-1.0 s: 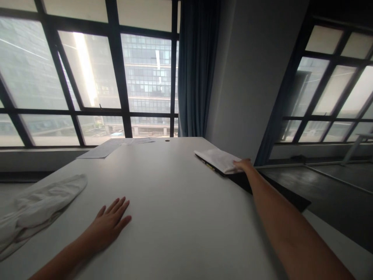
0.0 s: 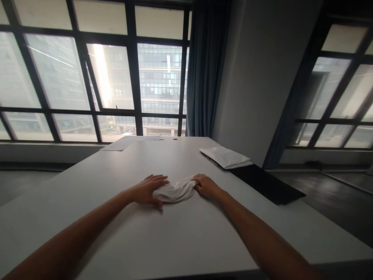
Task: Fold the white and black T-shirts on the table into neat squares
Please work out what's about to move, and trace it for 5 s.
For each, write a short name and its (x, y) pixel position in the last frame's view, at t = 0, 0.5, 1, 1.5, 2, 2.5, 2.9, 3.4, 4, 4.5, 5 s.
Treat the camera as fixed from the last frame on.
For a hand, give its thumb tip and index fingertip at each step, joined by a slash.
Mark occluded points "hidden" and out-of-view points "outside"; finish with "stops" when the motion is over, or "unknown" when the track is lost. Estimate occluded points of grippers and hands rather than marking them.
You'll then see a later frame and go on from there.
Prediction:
white T-shirt: (176, 191) (172, 173) (167, 170) (158, 181) (165, 187) (168, 207) (160, 187) (163, 184) (170, 195) (170, 208) (172, 205)
left hand: (161, 207)/(168, 183) (133, 174)/(133, 174) (114, 156)/(113, 157) unknown
right hand: (194, 186)/(189, 181) (220, 164)/(218, 166) (228, 161)/(225, 161) (227, 165)/(224, 165) (208, 182)/(206, 178) (222, 165)/(220, 163) (203, 176)/(203, 172) (211, 180)/(210, 179) (223, 192)/(222, 192) (213, 187)/(213, 181) (207, 161)/(207, 158)

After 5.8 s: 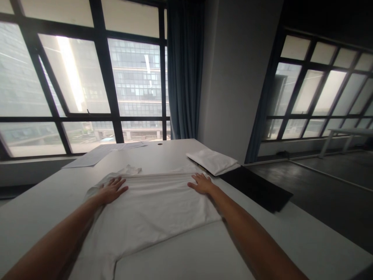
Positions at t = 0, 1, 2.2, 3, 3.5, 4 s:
white T-shirt: (154, 212) (156, 195) (151, 193) (155, 206) stops
left hand: (128, 187)/(125, 179) (140, 171)/(134, 165) (72, 243)/(82, 237) (77, 225)/(78, 225) (76, 230)/(81, 215) (61, 255)/(77, 221)
right hand: (187, 185)/(192, 175) (173, 178)/(177, 168) (223, 199)/(213, 196) (215, 185)/(216, 185) (213, 186)/(209, 179) (217, 201)/(211, 186)

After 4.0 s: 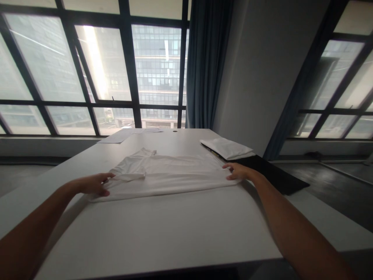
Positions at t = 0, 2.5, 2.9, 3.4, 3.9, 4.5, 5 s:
white T-shirt: (169, 176) (165, 178) (169, 176) (171, 188) stops
left hand: (107, 194)/(114, 177) (107, 185)/(104, 182) (143, 187)/(145, 177) (143, 159)/(143, 159) (144, 151)/(144, 150) (126, 183)/(125, 182) (136, 185)/(134, 184)
right hand: (227, 180)/(223, 168) (217, 176)/(214, 169) (202, 182)/(200, 171) (211, 163)/(209, 162) (210, 160)/(208, 159) (223, 170)/(219, 170) (226, 171)/(221, 171)

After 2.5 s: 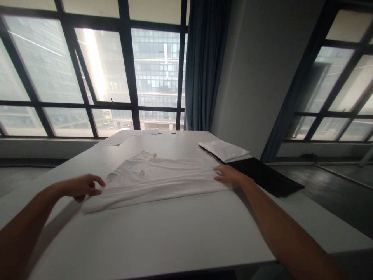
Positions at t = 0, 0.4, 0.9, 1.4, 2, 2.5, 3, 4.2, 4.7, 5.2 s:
white T-shirt: (163, 180) (168, 179) (169, 190) (171, 191) (169, 188) (171, 189) (173, 177) (169, 176) (169, 178) (172, 178)
left hand: (105, 189)/(102, 185) (141, 190)/(143, 180) (141, 161)/(141, 161) (142, 153)/(143, 152) (124, 186)/(123, 185) (134, 189)/(132, 188) (140, 182)/(141, 171) (115, 180)/(108, 179) (112, 184)/(110, 183) (146, 186)/(143, 177)
right hand: (214, 178)/(212, 171) (200, 185)/(198, 174) (209, 166)/(207, 164) (208, 162)/(206, 162) (221, 173)/(217, 173) (223, 174)/(218, 173) (210, 168)/(210, 164) (225, 177)/(227, 177) (230, 180)/(230, 176) (212, 183)/(209, 173)

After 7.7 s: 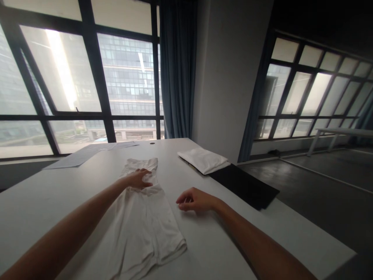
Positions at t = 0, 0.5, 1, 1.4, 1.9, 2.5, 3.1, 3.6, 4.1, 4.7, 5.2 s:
white T-shirt: (146, 215) (147, 201) (147, 201) (142, 204) (135, 204) (132, 209) (135, 212) (136, 211) (122, 260) (132, 222) (131, 223)
left hand: (150, 183)/(149, 173) (152, 165)/(149, 163) (144, 199)/(144, 185) (118, 237)/(124, 216) (128, 247)/(130, 244) (120, 242)/(119, 243) (113, 248)/(120, 244) (110, 246)/(122, 245) outside (114, 235)/(119, 214) (104, 230)/(109, 222)
right hand: (177, 210)/(175, 205) (174, 209)/(173, 205) (173, 211)/(169, 205) (169, 211)/(168, 211) (150, 239)/(157, 228) (152, 223)/(146, 219) (172, 214)/(158, 214) (169, 219)/(163, 221) (164, 248)/(163, 240) (160, 217)/(157, 204) (165, 218)/(158, 208)

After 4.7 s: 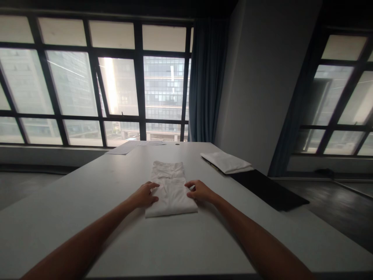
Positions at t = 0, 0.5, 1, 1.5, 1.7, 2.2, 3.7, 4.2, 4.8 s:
left hand: (157, 198)/(159, 187) (151, 193)/(153, 190) (152, 179)/(155, 179) (164, 198)/(165, 187) (160, 201)/(164, 188) (165, 216)/(168, 196) (159, 176)/(156, 170) (158, 187)/(155, 180) (162, 192)/(161, 183)
right hand: (188, 195)/(185, 187) (191, 197)/(186, 190) (189, 187)/(183, 183) (179, 197)/(178, 186) (181, 199)/(180, 188) (174, 203)/(176, 190) (184, 180)/(187, 172) (176, 195)/(175, 186) (174, 179)/(178, 180)

